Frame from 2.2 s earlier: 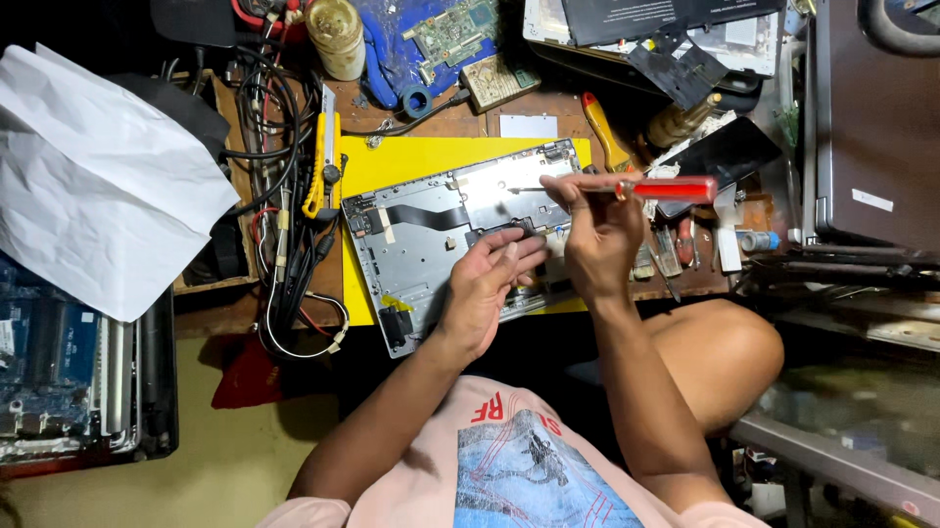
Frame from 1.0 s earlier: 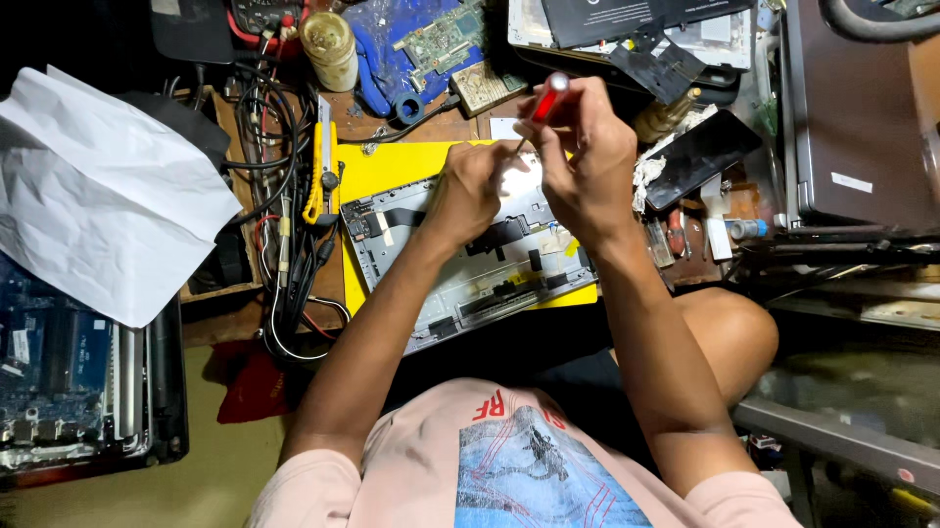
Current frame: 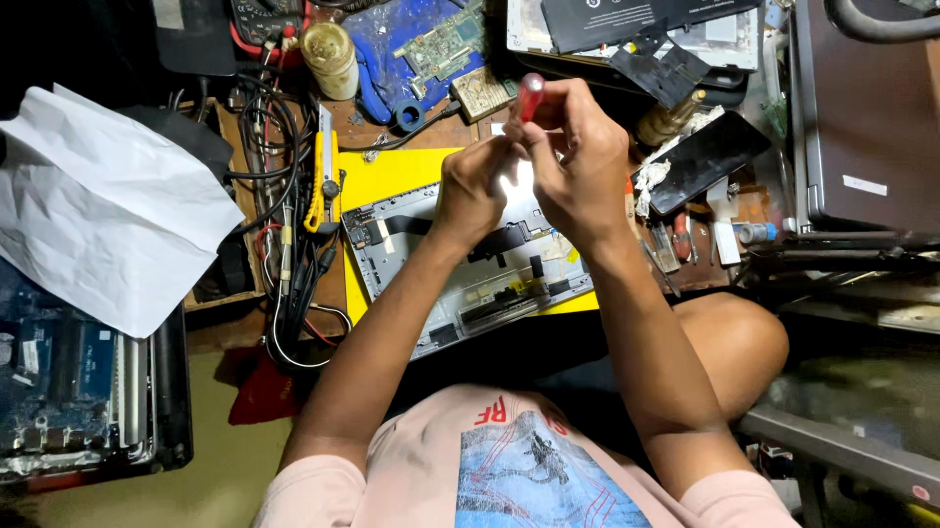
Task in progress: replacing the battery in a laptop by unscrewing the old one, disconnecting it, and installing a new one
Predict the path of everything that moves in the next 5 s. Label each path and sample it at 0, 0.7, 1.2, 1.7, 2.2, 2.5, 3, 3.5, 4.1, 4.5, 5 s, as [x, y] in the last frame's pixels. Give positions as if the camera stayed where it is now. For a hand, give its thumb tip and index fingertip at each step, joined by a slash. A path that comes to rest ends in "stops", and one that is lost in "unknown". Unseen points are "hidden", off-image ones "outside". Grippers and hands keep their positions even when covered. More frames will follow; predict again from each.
red-handled screwdriver: [527, 109] [527, 121] [539, 122] [541, 124] [678, 187] [682, 204] [681, 202] [678, 220] [700, 243] [704, 248] [693, 257]
left hand: [516, 146]/[522, 155] [502, 167]/[517, 170] [499, 165]/[521, 170] [499, 165]/[516, 175] [545, 231]/[543, 202] [538, 228]/[542, 218] [542, 230]/[530, 202] [538, 227]/[539, 224] [518, 217]/[525, 222] stops
right hand: [529, 119]/[530, 101] [531, 142]/[506, 86] [530, 126]/[527, 113] [519, 127]/[541, 128] [570, 207]/[568, 201] [585, 211]/[582, 208] [595, 208]/[591, 207] [579, 218]/[577, 217] [599, 227]/[596, 226] [602, 228]/[600, 227] [588, 231]/[588, 231]

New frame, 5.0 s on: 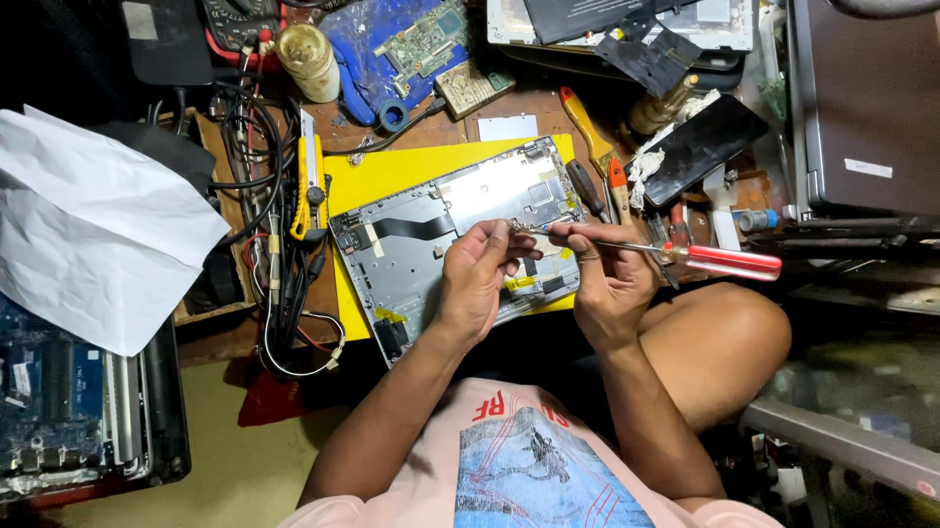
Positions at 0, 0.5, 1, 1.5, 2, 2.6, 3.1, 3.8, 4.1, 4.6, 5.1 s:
red-handled screwdriver: [681, 255] [662, 202] [603, 138] [559, 112] [547, 105] [538, 93] [540, 96] [598, 137] [583, 151] [652, 146] [681, 153]
left hand: [503, 224]/[514, 228] [488, 227]/[490, 206] [503, 237]/[502, 214] [509, 163]/[520, 158] [550, 176]/[536, 124] [536, 136]/[530, 142] [522, 140]/[528, 158] [389, 257]/[365, 226] [383, 259]/[369, 227] [389, 260]/[380, 231] [389, 257]/[381, 231]
right hand: [573, 231]/[573, 231] [564, 195]/[559, 194] [534, 156]/[538, 161] [527, 166]/[548, 167] [513, 112]/[553, 102] [494, 98]/[551, 84] [497, 108]/[548, 105] [593, 187]/[569, 187] [575, 203]/[569, 178] [630, 207]/[617, 178] [651, 208]/[640, 188]

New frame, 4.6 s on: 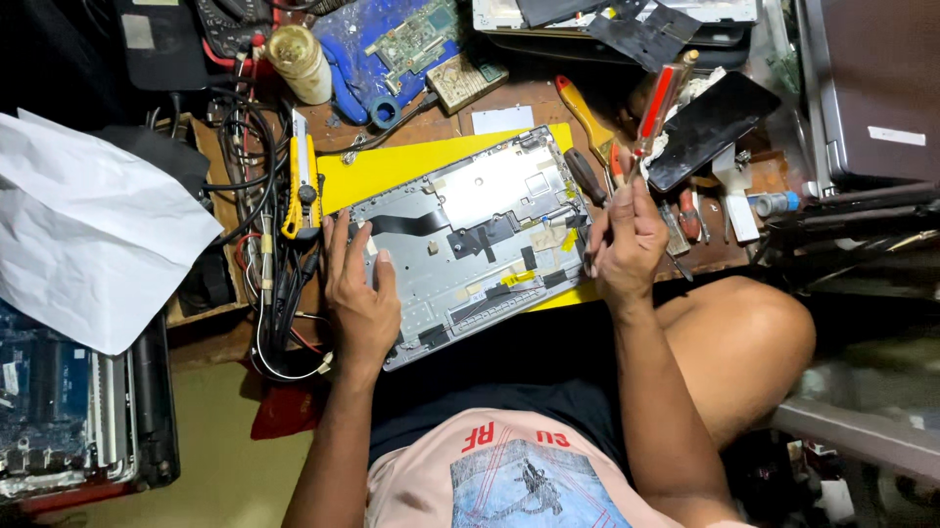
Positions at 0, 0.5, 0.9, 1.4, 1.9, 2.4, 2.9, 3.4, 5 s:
red-handled screwdriver: [649, 125] [681, 131] [587, 156] [578, 172] stops
flat black laptop battery: [561, 7] [561, 7] [561, 7] [561, 7] [561, 7] [561, 7] [561, 7] outside [559, 98]
left hand: [379, 256]/[369, 227] [379, 253]/[370, 227] [359, 254]/[361, 234] [363, 253]/[367, 237] [359, 255]/[363, 239] [392, 249]/[390, 232] [492, 246]/[502, 229] [463, 267]/[473, 253] [460, 259]/[433, 209]
right hand: [627, 189]/[613, 160] [652, 191]/[639, 171] [607, 214]/[600, 197] [599, 220]/[593, 201] [602, 237]/[599, 214] [586, 195]/[584, 188] [547, 9]/[536, 24] outside [532, 96]/[702, 46]

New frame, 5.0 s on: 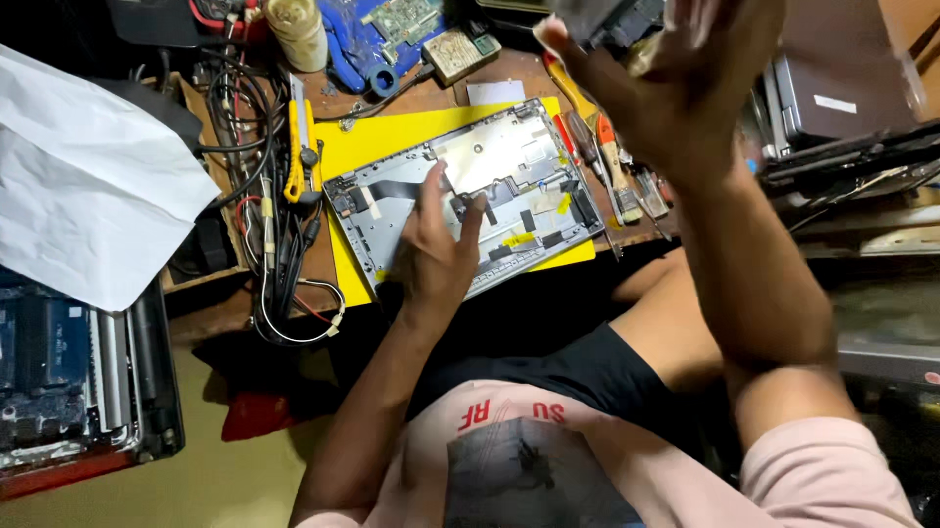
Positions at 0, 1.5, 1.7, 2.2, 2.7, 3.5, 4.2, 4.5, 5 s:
flat black laptop battery: [602, 18] [431, 186] [425, 195] stops
metal tweezers: [652, 224] [652, 224] [652, 224] [652, 224] [644, 213] [632, 196] [585, 175] [570, 181] [568, 181]
left hand: [480, 200]/[444, 162] [415, 227]/[404, 218] [496, 214]/[491, 204] [541, 181]/[543, 174] stops
right hand: [548, 43]/outside [563, 193]/[555, 176] [555, 194]/[552, 179] [557, 192]/[555, 182] [625, 154]/[626, 155] [611, 190]/[621, 190] [585, 181]/[586, 166] [578, 180]/[575, 174] [579, 183]/[572, 173]

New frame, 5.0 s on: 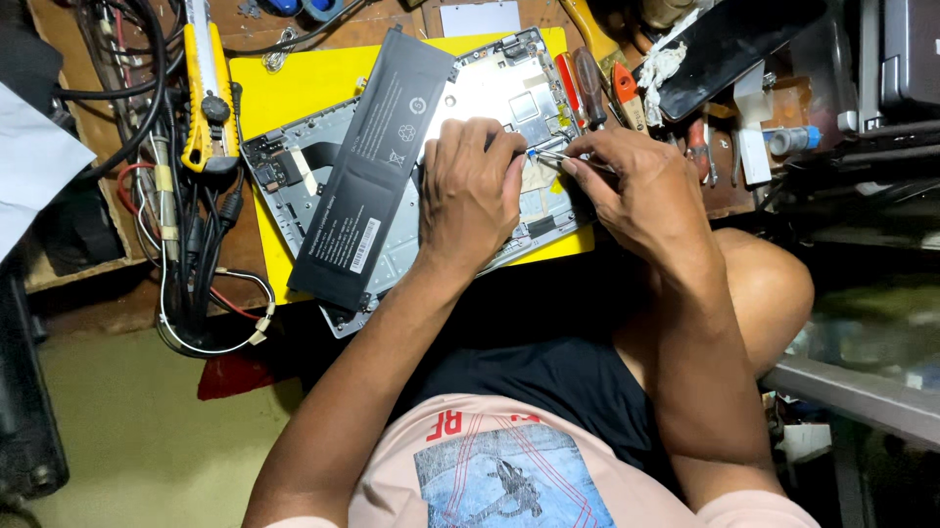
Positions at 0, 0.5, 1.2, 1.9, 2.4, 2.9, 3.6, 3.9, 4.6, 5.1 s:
left hand: [518, 155]/[522, 150] [520, 157]/[523, 149] [521, 153]/[522, 146] [521, 155]/[521, 149] [511, 168]/[534, 166] [514, 177]/[540, 167] stops
right hand: [573, 162]/[565, 147] [571, 156]/[566, 147] [573, 157]/[570, 146] [576, 164]/[573, 150] [581, 156]/[574, 149] [581, 153]/[576, 151] [578, 151]/[572, 150] [577, 153]/[573, 151] [587, 145]/[585, 143] [568, 145]/[567, 146]

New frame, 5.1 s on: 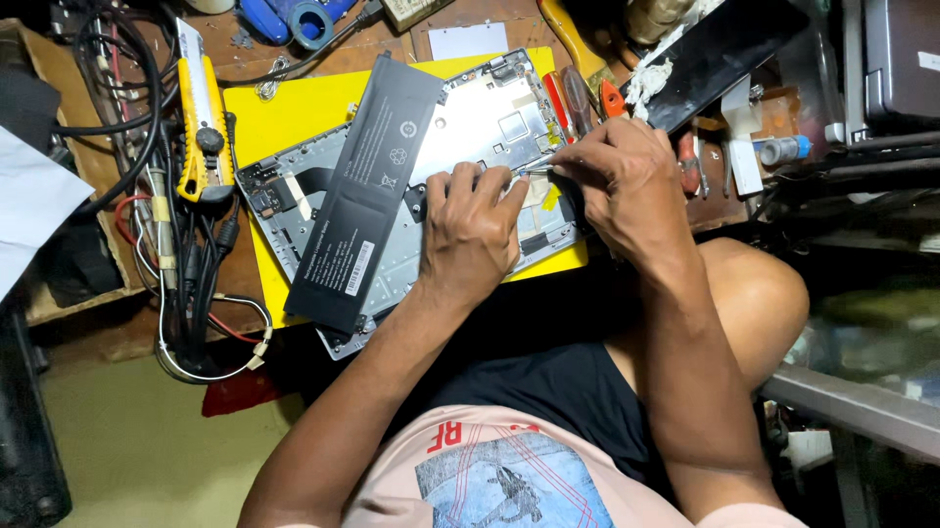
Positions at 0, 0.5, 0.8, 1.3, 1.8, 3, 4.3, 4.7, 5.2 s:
metal tweezers: [546, 166] [554, 165] [554, 166] [548, 170] [552, 172] [566, 156] [555, 154] [592, 144] [632, 162]
left hand: [508, 199]/[526, 188] [507, 197]/[522, 188] [507, 196]/[521, 187] [506, 197]/[522, 187] [504, 198]/[522, 187] [499, 193]/[517, 172] [516, 181]/[520, 170] [523, 172]/[524, 178] [529, 172]/[525, 187]
right hand: [558, 163]/[557, 164] [565, 169]/[563, 163] [563, 166]/[563, 159] [567, 163]/[557, 170] [579, 175]/[557, 169] [554, 173]/[559, 152] [554, 150]/[548, 148] [583, 139]/[584, 138] [624, 149]/[624, 159]

